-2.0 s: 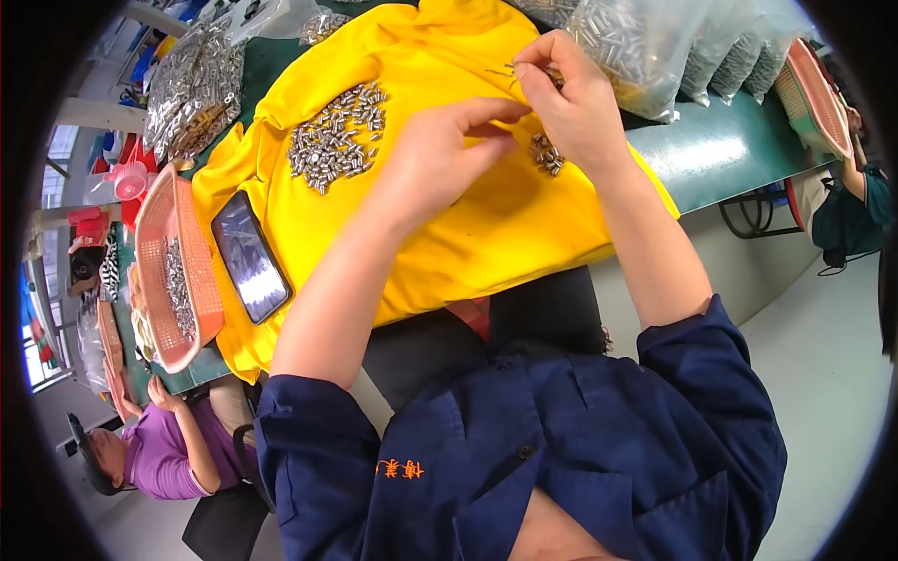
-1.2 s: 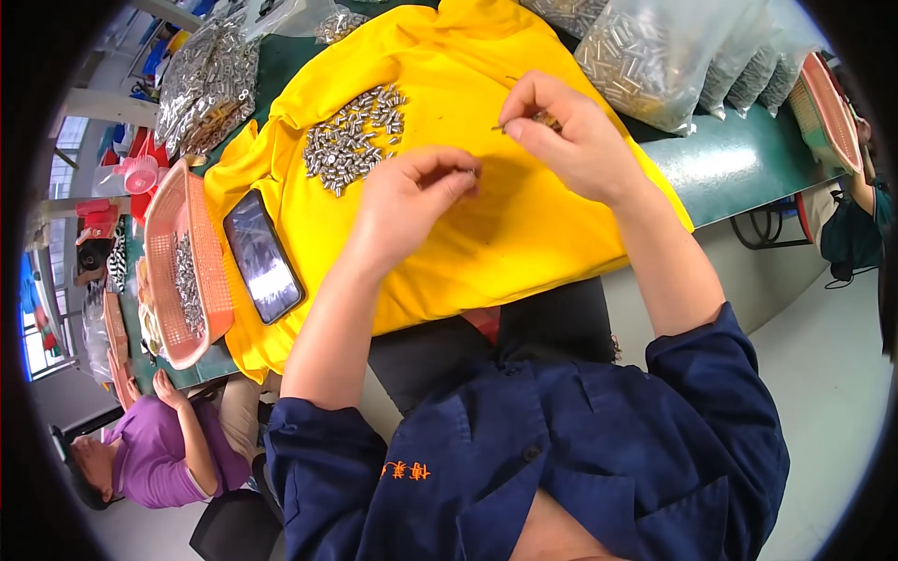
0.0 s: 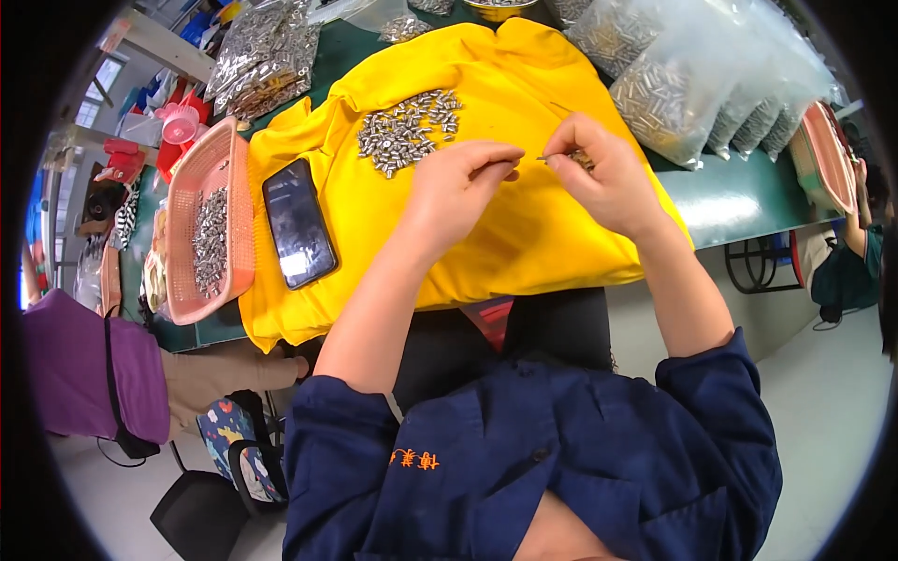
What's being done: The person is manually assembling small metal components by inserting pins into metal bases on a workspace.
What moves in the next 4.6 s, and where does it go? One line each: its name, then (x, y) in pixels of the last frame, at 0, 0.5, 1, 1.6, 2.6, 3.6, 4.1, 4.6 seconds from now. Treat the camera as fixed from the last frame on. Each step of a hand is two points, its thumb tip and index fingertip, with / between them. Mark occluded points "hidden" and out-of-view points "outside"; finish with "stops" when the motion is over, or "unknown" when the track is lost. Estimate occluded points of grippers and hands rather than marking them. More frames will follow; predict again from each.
bunch of thin brass pins: (578, 158) (537, 222) (520, 261) hidden hidden hidden (604, 183) hidden
handful of silver metal bases: (595, 181) (595, 181) (595, 181) (595, 181) hidden (501, 170) (497, 189) (516, 186)
small silver metal base: hidden (476, 234) (472, 257) hidden hidden hidden hidden hidden
left hand: (504, 167)/(513, 157) (457, 231)/(466, 211) (467, 249)/(474, 232) (570, 163)/(565, 156) (596, 188)/(578, 181) (482, 118)/(493, 130) (481, 142)/(499, 146) (498, 145)/(522, 142)
right hand: (557, 161)/(555, 151) (504, 227)/(504, 219) (492, 259)/(496, 252) (626, 187)/(624, 178) unknown

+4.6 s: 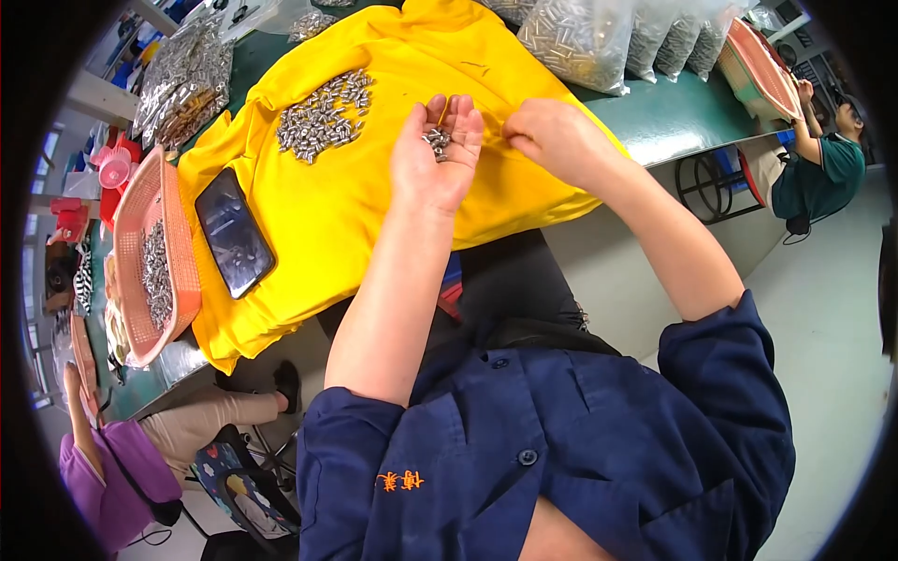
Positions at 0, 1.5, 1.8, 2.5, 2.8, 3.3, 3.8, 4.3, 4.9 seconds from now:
bunch of thin brass pins: hidden (549, 110) (500, 110) hidden hidden hidden (383, 100) (375, 114) (378, 106)
handful of silver metal bases: (436, 142) (475, 134) (333, 160) hidden hidden hidden hidden hidden hidden
left hand: (415, 110)/(437, 101) (459, 99)/(482, 98) (320, 114)/(335, 122) (222, 180)/(218, 168) (343, 154)/(341, 144) (346, 154)/(345, 146) (339, 126)/(345, 116) (349, 130)/(353, 123) (322, 131)/(326, 118)
right hand: (515, 141)/(514, 133) (517, 111)/(522, 102) (453, 106)/(451, 96) (354, 61)/(356, 58) (364, 88)/(359, 85) (362, 71)/(359, 73) (370, 111)/(366, 108) (364, 119)/(368, 111) (363, 117)/(364, 108)

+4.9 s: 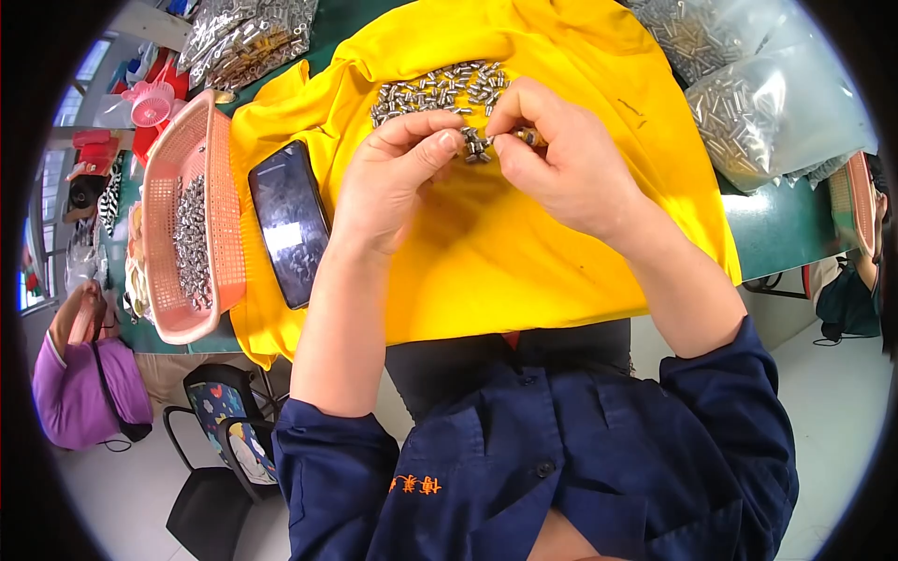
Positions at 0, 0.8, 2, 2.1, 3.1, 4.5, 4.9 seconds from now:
bunch of thin brass pins: (528, 137) (528, 141) (551, 114) (548, 119) (531, 127) (553, 119) (530, 136)
small silver metal base: (462, 133) (476, 142) (511, 235) stops
left hand: (441, 137)/(448, 119) (473, 152)/(472, 129) (472, 142)/(475, 134) (472, 140)/(476, 132) (458, 127)/(465, 115) (450, 127)/(454, 109) (472, 142)/(473, 126)
right hand: (506, 145)/(508, 132) (505, 150)/(513, 142) (523, 116)/(526, 107) (523, 124)/(525, 114) (513, 129)/(520, 122) (523, 128)/(524, 114) (510, 142)/(514, 134)

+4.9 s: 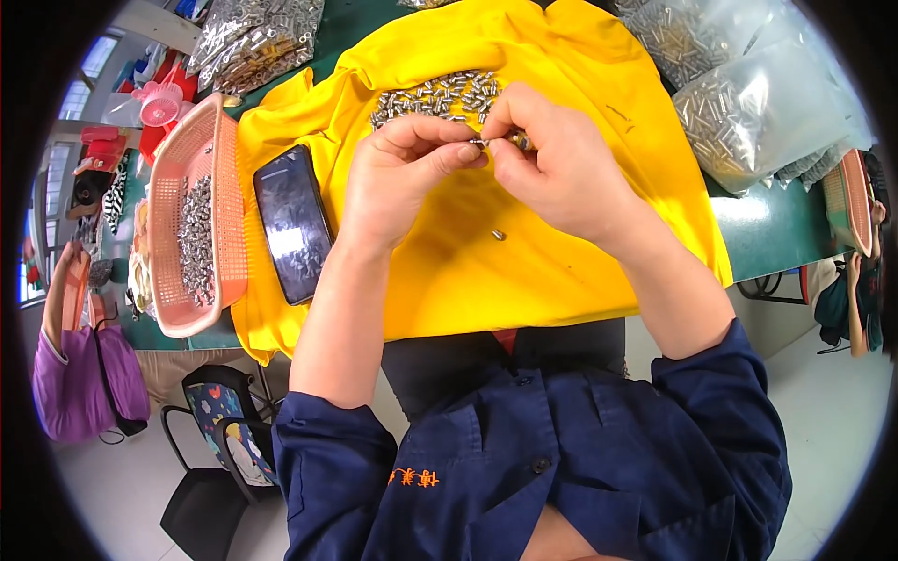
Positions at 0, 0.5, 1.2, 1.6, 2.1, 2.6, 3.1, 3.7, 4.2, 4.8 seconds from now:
bunch of thin brass pins: (519, 140) hidden hidden (585, 80) (567, 85) (531, 123) (512, 139) (535, 122) (530, 123) (559, 100)
small silver metal base: hidden hidden hidden hidden hidden (481, 130) (483, 139) (469, 119) (484, 128) (506, 205)
left hand: (465, 147)/(466, 131) (434, 139)/(437, 127) outside (446, 67)/(449, 57) (481, 132)/(471, 129) (462, 132)/(468, 117) (469, 138)/(470, 124) (454, 121)/(462, 109) (463, 125)/(469, 114) (487, 216)/(497, 204)
right hand: (501, 146)/(505, 138) (509, 139)/(515, 127) (492, 159)/(494, 146) (551, 73)/(555, 67) (536, 80)/(538, 73) (507, 131)/(508, 122) (501, 139)/(508, 131) (508, 126)/(512, 116) (506, 132)/(512, 120) (530, 97)/(532, 91)

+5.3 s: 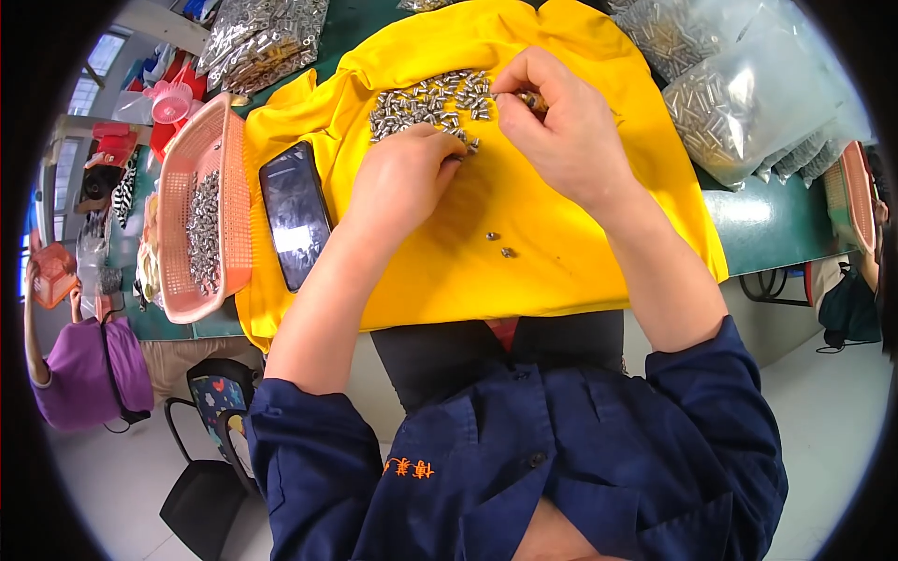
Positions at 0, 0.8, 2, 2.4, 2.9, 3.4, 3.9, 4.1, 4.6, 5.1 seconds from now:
bunch of thin brass pins: (532, 102) (507, 136) (513, 128) (509, 132) (549, 96) hidden hidden hidden (528, 113) hidden
small silver metal base: hidden (463, 145) (451, 134) (458, 141) (492, 173) (524, 204) stops
left hand: (452, 161)/(455, 148) (460, 151)/(464, 137) (446, 138)/(453, 122) (450, 143)/(458, 128) (484, 197)/(492, 186) (477, 134)/(478, 120) (420, 116)/(416, 96) (472, 158)/(476, 141) (469, 139)/(472, 127) (469, 144)/(472, 132)
right hand: (508, 101)/(510, 92) (491, 144)/(494, 135) (491, 132)/(494, 124) (487, 138)/(491, 131) (513, 100)/(513, 97) (496, 120)/(492, 119) (505, 107)/(504, 106) (509, 100)/(508, 98) (500, 121)/(499, 117) (491, 137)/(493, 129)

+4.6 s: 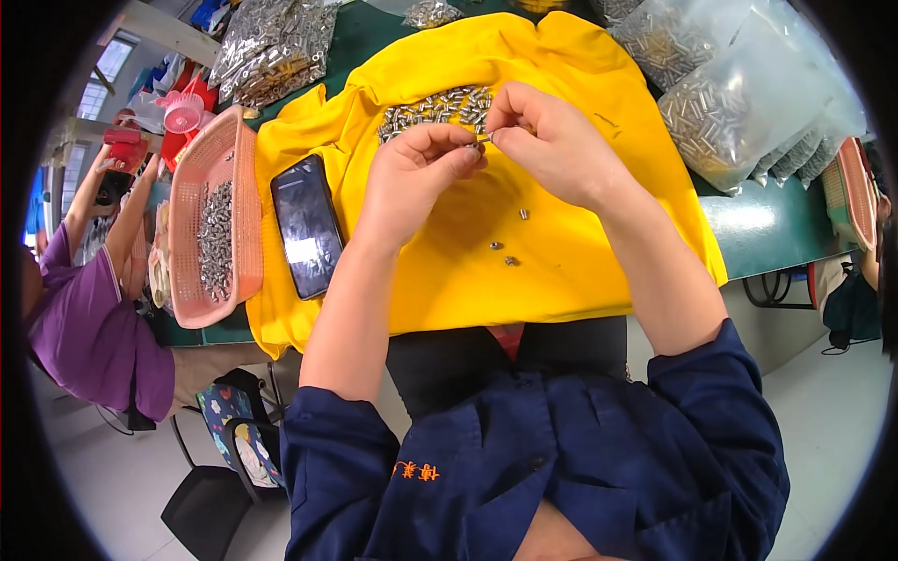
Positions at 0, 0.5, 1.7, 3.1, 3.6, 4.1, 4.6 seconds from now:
bunch of thin brass pins: (526, 128) hidden (506, 144) (520, 134) (509, 144) (525, 131) (517, 135)
small silver metal base: (477, 146) (480, 152) (475, 146) (546, 248) stops
small silver metal base: hidden hidden hidden (486, 144) (473, 138) (460, 131) (481, 141)
left hand: (471, 154)/(474, 142) (471, 158)/(474, 147) (459, 146)/(463, 137) (470, 147)/(477, 135) (471, 152)/(473, 140) (452, 136)/(461, 123) (460, 140)/(468, 129)
right hand: (500, 135)/(499, 132) (491, 152)/(494, 143) (488, 149)/(494, 141) (500, 140)/(504, 134) (499, 144)/(505, 138) (500, 133)/(505, 125) (493, 141)/(501, 133)

